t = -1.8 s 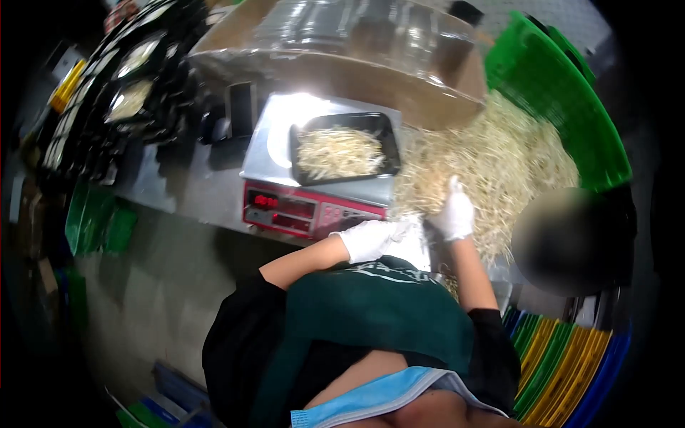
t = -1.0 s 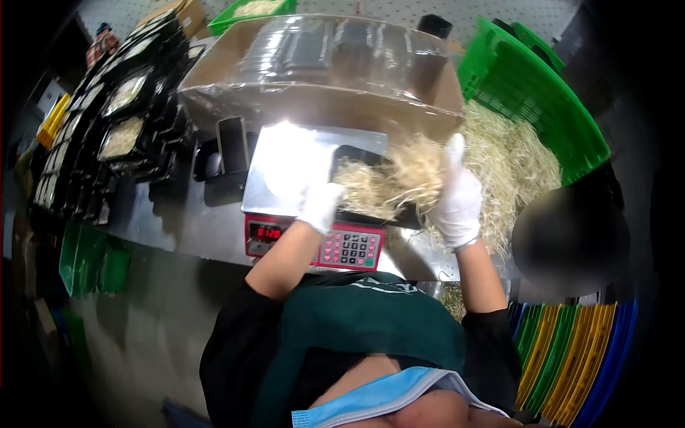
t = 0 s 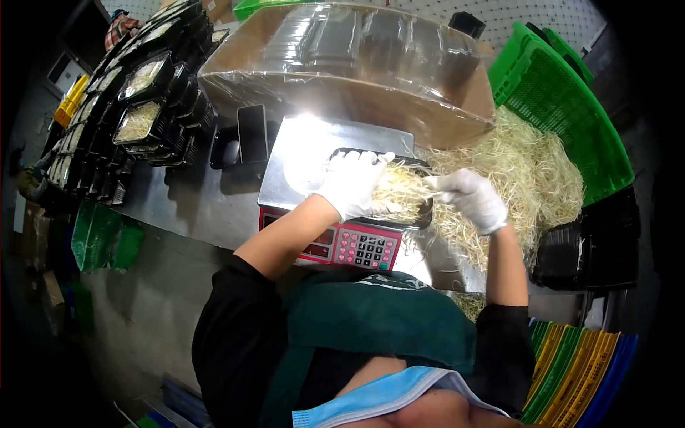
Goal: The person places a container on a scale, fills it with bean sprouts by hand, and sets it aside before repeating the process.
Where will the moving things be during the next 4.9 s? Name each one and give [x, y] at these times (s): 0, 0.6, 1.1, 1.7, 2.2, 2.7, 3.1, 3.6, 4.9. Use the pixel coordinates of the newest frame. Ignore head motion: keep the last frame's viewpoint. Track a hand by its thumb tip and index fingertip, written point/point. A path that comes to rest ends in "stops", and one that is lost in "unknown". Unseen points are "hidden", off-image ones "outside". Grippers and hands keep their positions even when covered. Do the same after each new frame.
black plastic tray: [383, 190] [377, 188] [380, 185] [339, 189] [372, 179] [370, 185] [370, 184] [357, 190] [367, 175]
clear plastic lid: hidden hidden hidden hidden hidden [337, 36] [382, 43] [360, 184] [368, 173]
handful of bean sprouts: [398, 190] [377, 188] [367, 189] [354, 191] [375, 182] [382, 184] [381, 185] [359, 190] [367, 174]
left hand: [392, 209]/[387, 156] [246, 179]/[249, 157] [389, 201]/[399, 165] [362, 209]/[352, 157] [376, 205]/[381, 156] [386, 207]/[379, 149] [389, 207]/[380, 146] [337, 190]/[347, 173] [318, 191]/[330, 203]
right hand: [441, 192]/[431, 185] [454, 193]/[456, 164] [387, 185]/[403, 162] [392, 166]/[396, 140] [364, 193]/[376, 154] [325, 67]/[331, 62] [379, 34]/[383, 15] [440, 179]/[435, 159] [413, 190]/[419, 193]

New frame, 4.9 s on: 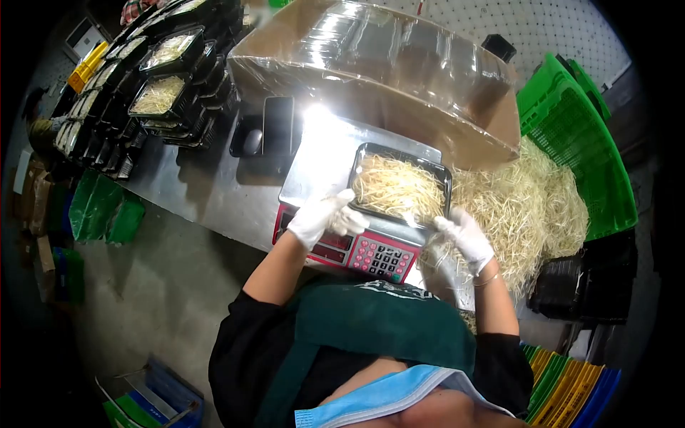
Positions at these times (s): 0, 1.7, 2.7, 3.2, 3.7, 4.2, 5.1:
black plastic tray: [399, 188] [144, 87] hidden hidden hidden hidden hidden
clear plastic lid: [399, 186] [142, 85] hidden hidden hidden hidden hidden
black plastic tray: hidden hidden [557, 282] [450, 220] [404, 197] [404, 191] [404, 191]
handful of bean sprouts: [399, 187] [144, 85] hidden hidden hidden hidden hidden
left hand: [348, 198]/[358, 211] [148, 98]/[158, 97] [319, 183]/[314, 155] [433, 206]/[433, 189] [370, 183]/[369, 175] [331, 194]/[325, 175] [402, 257]/[405, 246]
right hand: [439, 209]/[443, 212] [463, 238]/[460, 232] [572, 287]/[574, 295] [466, 263]/[474, 236] [482, 217]/[506, 179] [517, 185]/[526, 162] [536, 185]/[541, 170]

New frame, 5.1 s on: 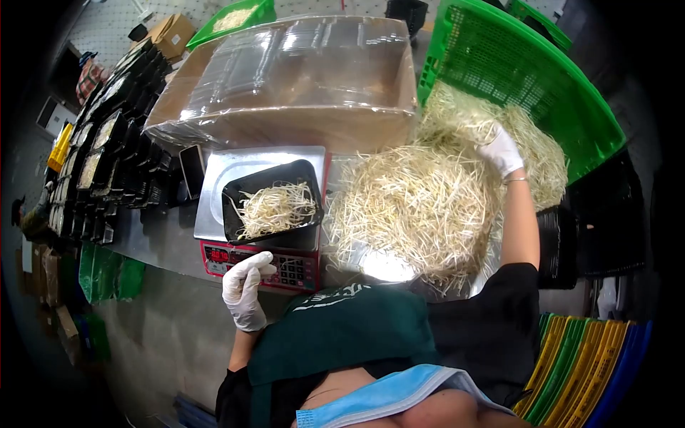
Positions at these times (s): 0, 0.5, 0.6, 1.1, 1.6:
handful of bean sprouts: [471, 126] [419, 236] [421, 224] [402, 239] [402, 239]
left hand: [254, 268]/[260, 258] [330, 281]/[337, 274] [338, 281]/[345, 277] [362, 271]/[366, 255] [379, 274]/[400, 220]
right hand: [468, 139]/[472, 119] [423, 244]/[418, 214] [425, 231]/[420, 204] [427, 241]/[429, 203] [410, 270]/[420, 222]

